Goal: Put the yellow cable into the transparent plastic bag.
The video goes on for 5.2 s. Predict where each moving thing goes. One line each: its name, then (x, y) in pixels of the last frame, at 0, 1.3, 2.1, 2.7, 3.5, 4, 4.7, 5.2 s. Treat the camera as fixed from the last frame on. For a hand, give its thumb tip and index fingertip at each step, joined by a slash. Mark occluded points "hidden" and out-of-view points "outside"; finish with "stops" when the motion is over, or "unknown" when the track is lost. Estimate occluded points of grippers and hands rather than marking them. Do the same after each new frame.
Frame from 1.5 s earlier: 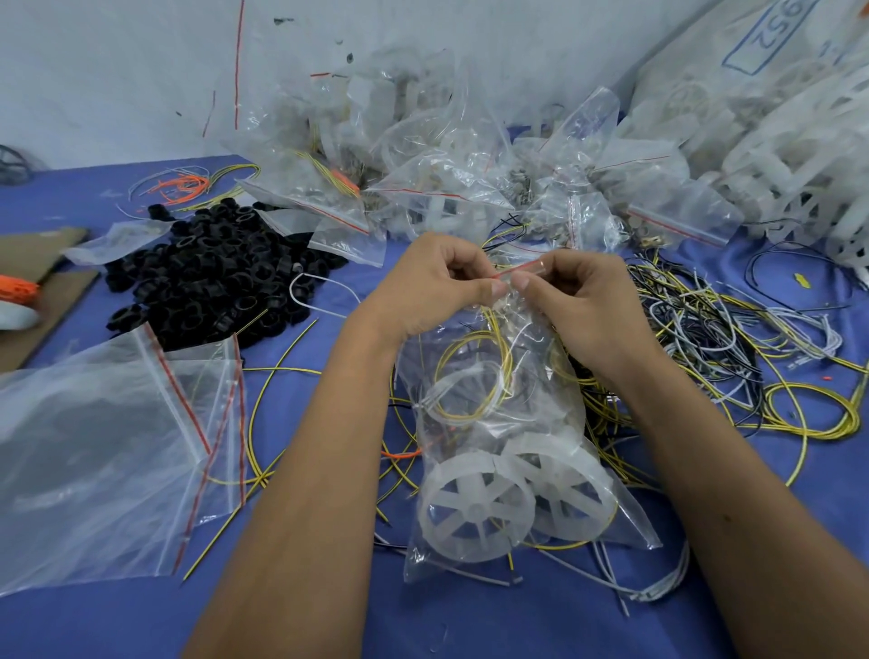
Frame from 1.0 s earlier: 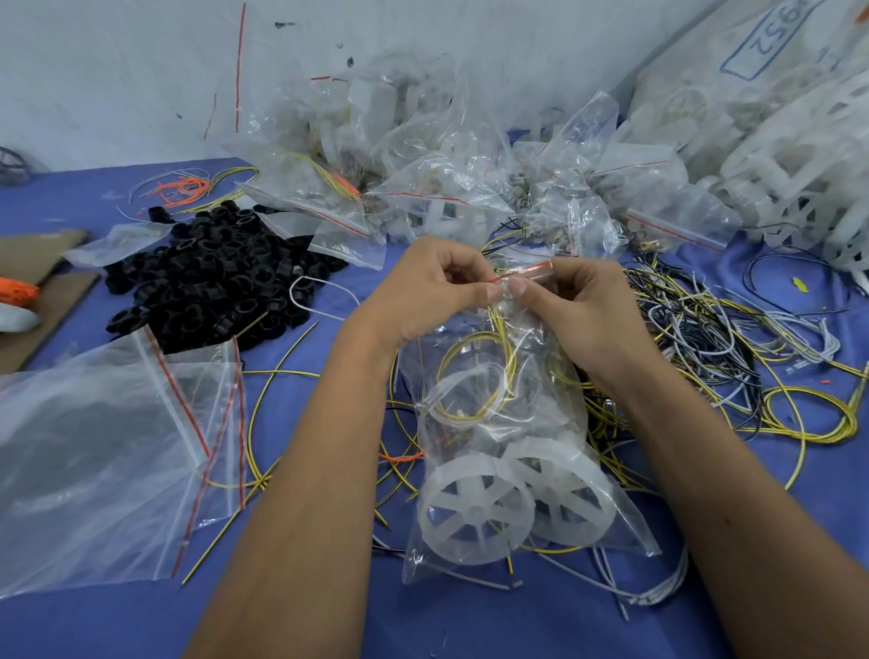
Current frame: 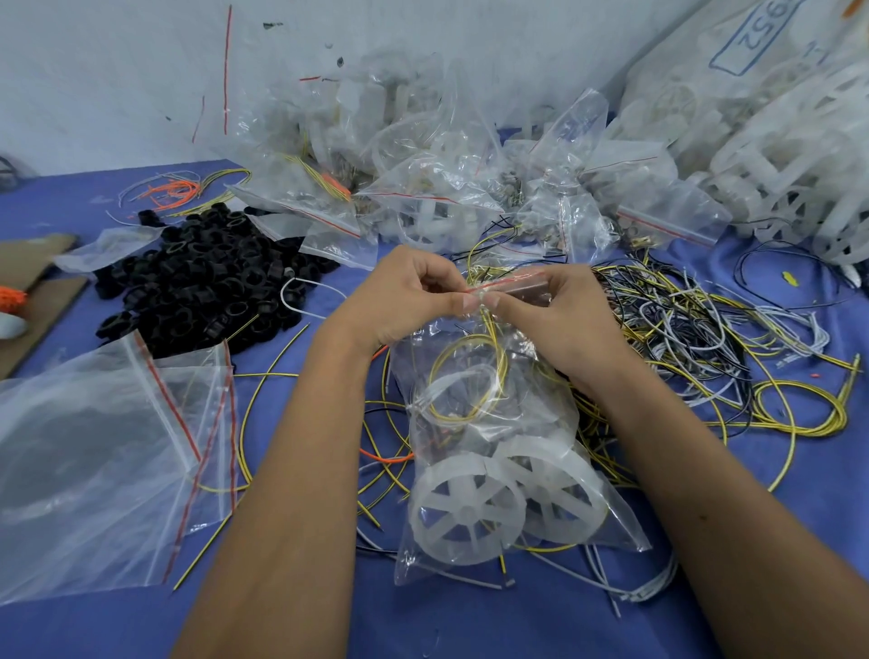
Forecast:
clear zip bag with white wheels and cables: (497, 435) (498, 436) (494, 431) (494, 428) (493, 427) (487, 406) (464, 366) (404, 335)
left hand: (473, 305)/(469, 304) (461, 316)/(460, 310) (459, 305)/(457, 302) (463, 305)/(463, 298) (442, 288)/(428, 286) (427, 259)/(413, 262) (395, 228)/(392, 234) (306, 211)/(326, 218)
right hand: (486, 297)/(482, 290) (480, 298)/(483, 297) (485, 296)/(484, 296) (473, 296)/(475, 297) (473, 295)/(482, 299) (492, 275)/(511, 297) (519, 241)/(513, 276) (425, 383)/(418, 315)

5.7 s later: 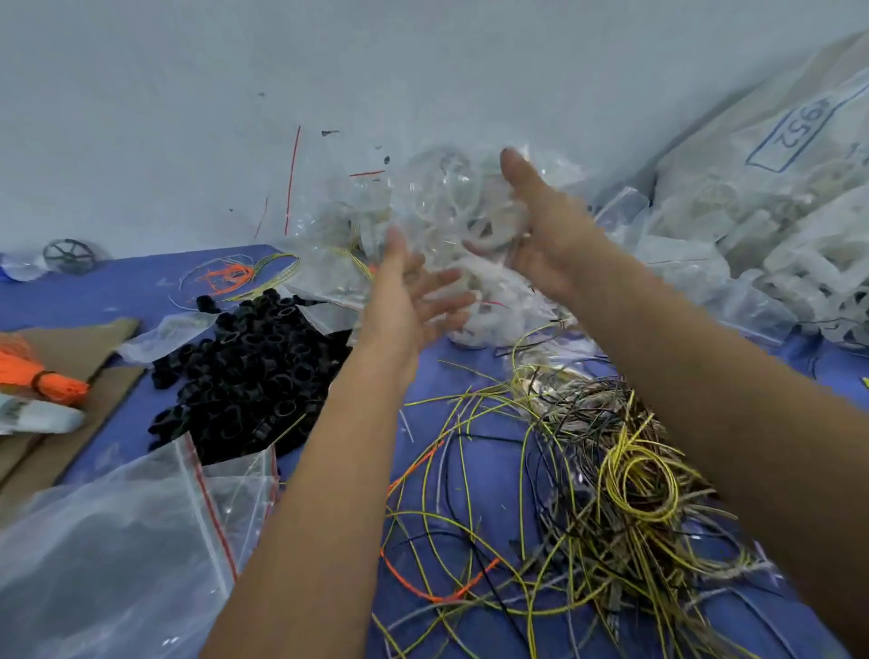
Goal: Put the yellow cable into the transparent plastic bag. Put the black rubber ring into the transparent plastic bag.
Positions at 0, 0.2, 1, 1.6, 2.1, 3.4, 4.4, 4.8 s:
clear zip bag with red seal: (102, 557) (102, 557) (78, 596) (287, 442) (387, 474) (413, 488) (412, 437) (398, 505)
left hand: (395, 230)/(434, 259) (421, 193)/(435, 217) (97, 414)/(134, 421) (307, 373)/(330, 399) (456, 389)/(459, 434) (509, 413)/(501, 457) (516, 415)/(499, 417) (401, 374)/(410, 401)
right hand: (493, 157)/(481, 194) (455, 187)/(465, 203) (148, 615)/(236, 541) (398, 394)/(376, 425) (504, 448)/(507, 431) (509, 440)/(516, 397) (466, 492)/(485, 419) unknown

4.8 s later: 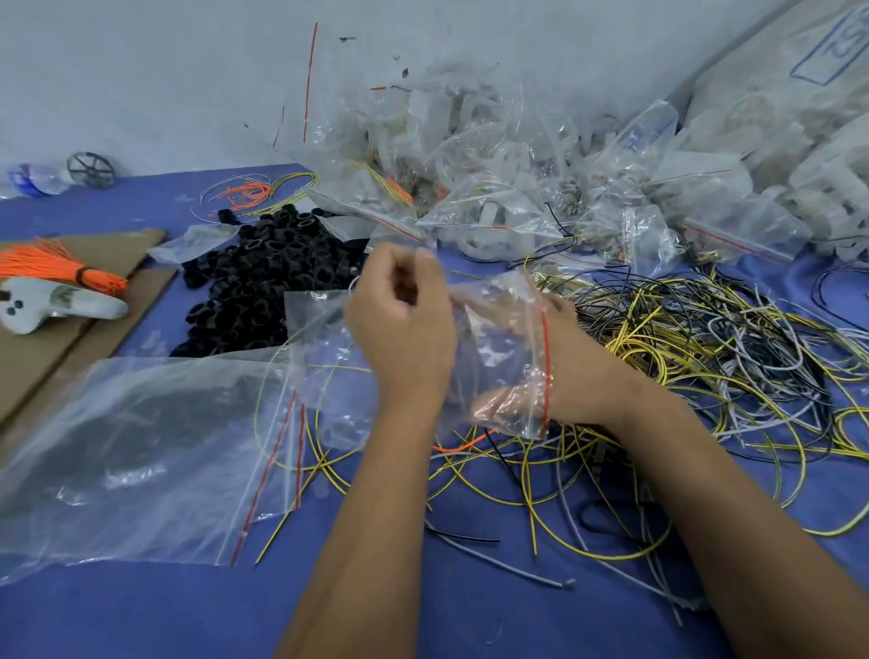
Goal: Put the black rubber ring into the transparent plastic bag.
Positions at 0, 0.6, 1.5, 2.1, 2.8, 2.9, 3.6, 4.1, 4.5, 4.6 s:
clear zip bag with red seal: (414, 360) (431, 380) (348, 402) (348, 402) (348, 402) (348, 402) (359, 410) (397, 369) (411, 356) (412, 352)
black rubber ring: hidden hidden hidden hidden (387, 301) (391, 274) (524, 296) (505, 322) (528, 342) (528, 340)
left hand: (418, 254)/(426, 279) (321, 284)/(313, 307) (394, 276)/(394, 319) (275, 304)/(302, 322) (329, 272)/(350, 300) (349, 267)/(367, 299) (466, 342)/(463, 341) (472, 278)/(467, 298) (518, 288)/(511, 301) (518, 283)/(510, 297)

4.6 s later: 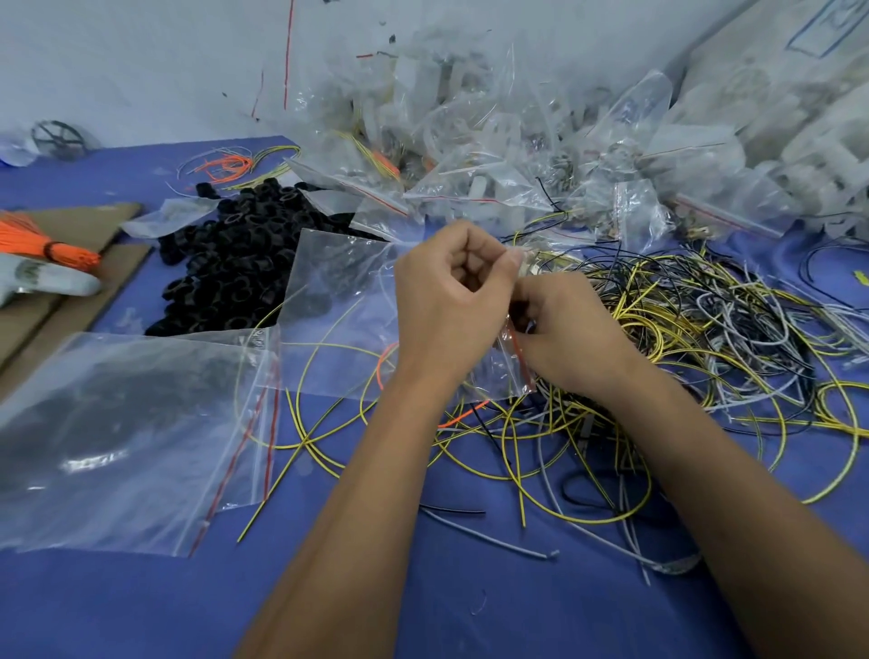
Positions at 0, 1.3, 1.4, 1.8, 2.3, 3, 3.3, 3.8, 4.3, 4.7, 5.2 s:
clear zip bag with red seal: (396, 321) (413, 316) (414, 318) (403, 327) (398, 325) (408, 313) (432, 288) (425, 292) (453, 310) (430, 343) (418, 340)
black rubber ring: (519, 315) hidden hidden hidden hidden hidden (395, 327) (371, 320) (362, 357) (354, 387) (337, 391)
small clear packet of parts: (633, 215) (620, 205) (627, 187) (584, 238) (540, 271) (519, 278) (436, 299) (408, 308) (413, 321) (389, 339) (370, 343)
left hand: (509, 255)/(501, 270) (507, 266)/(501, 283) (507, 266)/(502, 285) (479, 251)/(477, 272) (469, 240)/(468, 261) (479, 237)/(479, 256) (559, 240)/(553, 248) (526, 231)/(527, 246) (540, 228)/(541, 241) (538, 230)/(536, 252) (499, 225)/(504, 255)
right hand: (497, 325)/(490, 327) (631, 214)/(617, 184) (617, 200)/(621, 160) (563, 243)/(558, 227) (527, 304)/(526, 252) (512, 300)/(512, 286) (491, 283)/(483, 267) (515, 244)/(466, 259) (503, 245)/(468, 249) (485, 257)/(470, 278) (491, 245)/(443, 271)

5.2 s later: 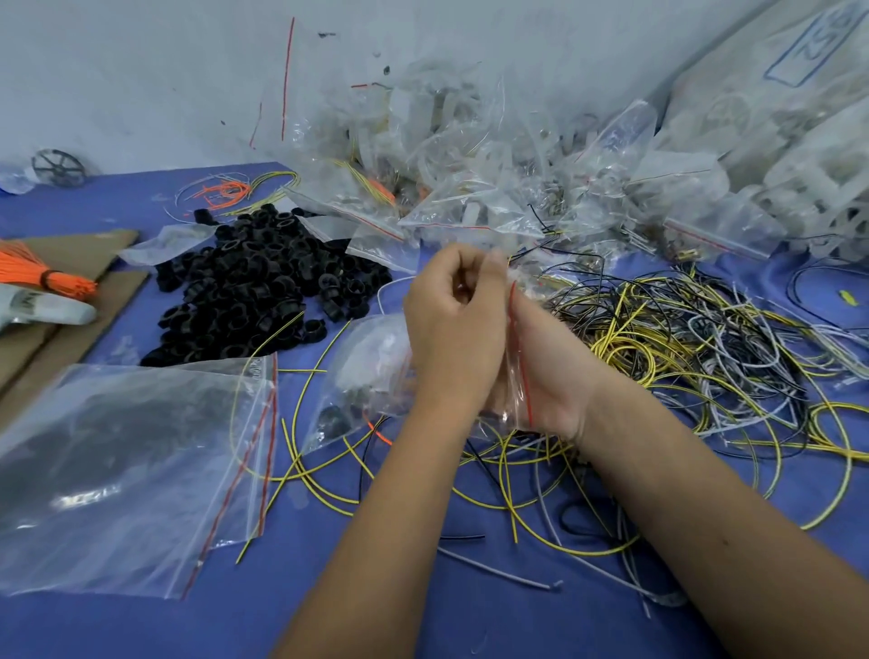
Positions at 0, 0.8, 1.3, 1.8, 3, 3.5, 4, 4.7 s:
clear zip bag with red seal: (414, 370) (416, 358) (421, 357) (418, 360) (418, 360) (418, 360) (416, 359) (423, 351)
black rubber ring: (334, 421) (341, 399) (350, 396) stops
coiled yellow cable: (625, 360) (625, 360) (624, 351) (563, 311) (538, 326) (551, 283) (532, 304) (531, 343)
left hand: (492, 254)/(498, 284) (477, 274)/(456, 317) (518, 304)/(498, 315) (534, 294)/(534, 313) (519, 304)/(528, 323) (481, 258)/(513, 287) (480, 320)/(482, 327) (495, 274)/(483, 293)
right hand: (485, 272)/(438, 298) (613, 282)/(657, 325) (610, 328)/(613, 321) (574, 268)/(571, 273) (599, 229)/(587, 265) (561, 275)/(555, 292) (524, 307)/(527, 318) (543, 335)/(535, 342)

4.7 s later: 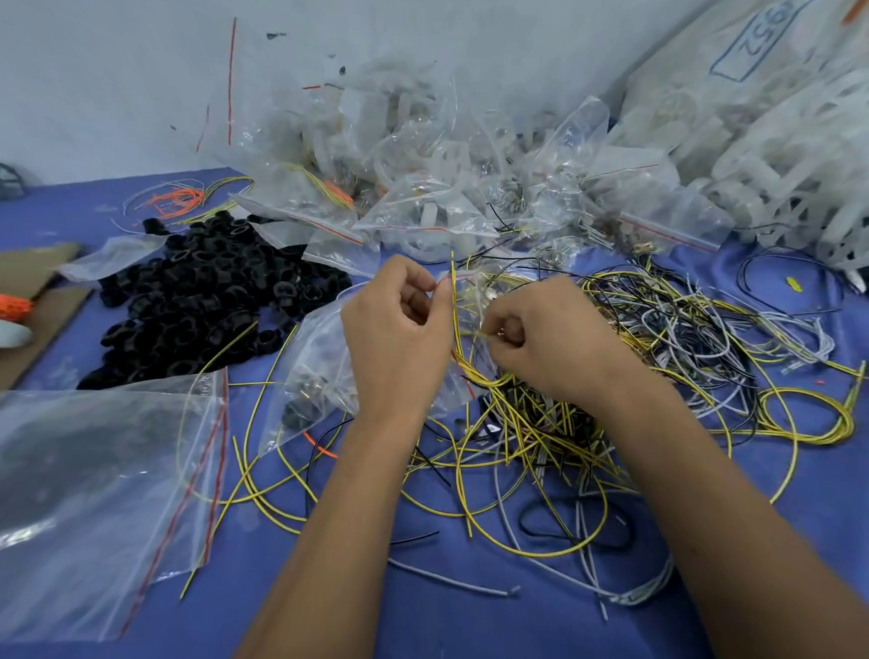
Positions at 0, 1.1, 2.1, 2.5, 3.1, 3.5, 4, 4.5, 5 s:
clear zip bag with red seal: (373, 360) (380, 363) (390, 364) (371, 358) (397, 357) (407, 364) (419, 362) stops
black rubber ring: (300, 412) (302, 412) (307, 410) (290, 423) (310, 408) (305, 407) (321, 398) stops
small clear packet of parts: (323, 378) (327, 379) (331, 378) (304, 385) (334, 382) (330, 384) (345, 372) stops
coiled yellow cable: (482, 347) (509, 323) (396, 357) (330, 363) (372, 354) (376, 358) (391, 358) stops
left hand: (447, 276)/(435, 297) (484, 308)/(471, 322) (503, 285)/(498, 297) (466, 250)/(462, 262) (462, 294)/(462, 307) (521, 306)/(514, 326) (674, 356)/(649, 341) (687, 362)/(642, 369) (659, 347)/(658, 340)
right hand: (500, 336)/(492, 344) (509, 296)/(506, 306) (457, 369)/(409, 307) (403, 370)/(397, 385) (484, 326)/(461, 336) (619, 308)/(617, 315) (668, 364)/(692, 355) (707, 344)/(713, 354) (731, 333)/(736, 343)

